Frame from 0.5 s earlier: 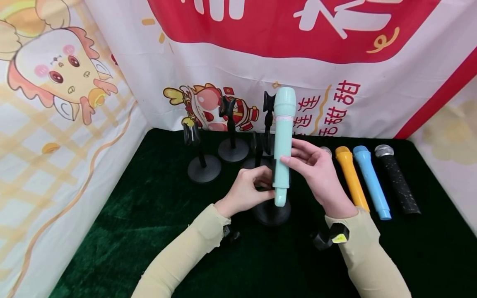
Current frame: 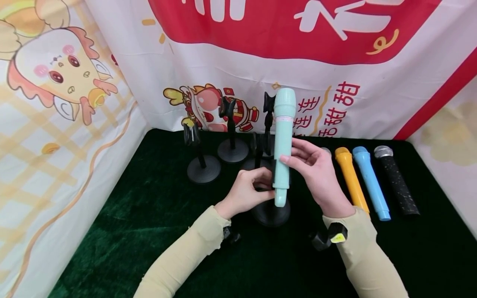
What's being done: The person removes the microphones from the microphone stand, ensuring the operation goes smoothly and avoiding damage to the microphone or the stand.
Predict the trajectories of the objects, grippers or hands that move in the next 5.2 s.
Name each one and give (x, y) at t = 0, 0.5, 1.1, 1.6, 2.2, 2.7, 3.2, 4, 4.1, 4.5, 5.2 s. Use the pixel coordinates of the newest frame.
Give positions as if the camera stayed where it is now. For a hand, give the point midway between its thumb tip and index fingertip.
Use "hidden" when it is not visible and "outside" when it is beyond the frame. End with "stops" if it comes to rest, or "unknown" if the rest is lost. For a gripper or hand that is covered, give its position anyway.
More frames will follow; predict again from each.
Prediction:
mint green microphone: (283, 147) (283, 146) (284, 133) (301, 105) (310, 106) (315, 116) (317, 141) (308, 170) (308, 172) (307, 173) (304, 178)
black round-base microphone stand: (274, 199) (273, 199) (274, 197) (275, 196) (275, 196) (275, 196) (275, 196) (275, 195) (274, 195) (260, 194) (229, 187)
left hand: (273, 186) (273, 186) (274, 187) (275, 188) (275, 187) (275, 188) (275, 188) (276, 187) (274, 187) (261, 183) (226, 175)
right hand: (279, 147) (279, 146) (281, 133) (294, 113) (303, 113) (308, 121) (313, 142) (306, 169) (305, 170) (304, 172) (302, 174)

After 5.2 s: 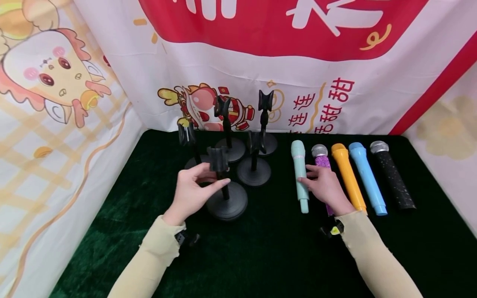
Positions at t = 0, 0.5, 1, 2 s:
black round-base microphone stand: (224, 186) (168, 171) (146, 144) (173, 130)
left hand: (222, 174) (163, 155) (139, 128) (168, 116)

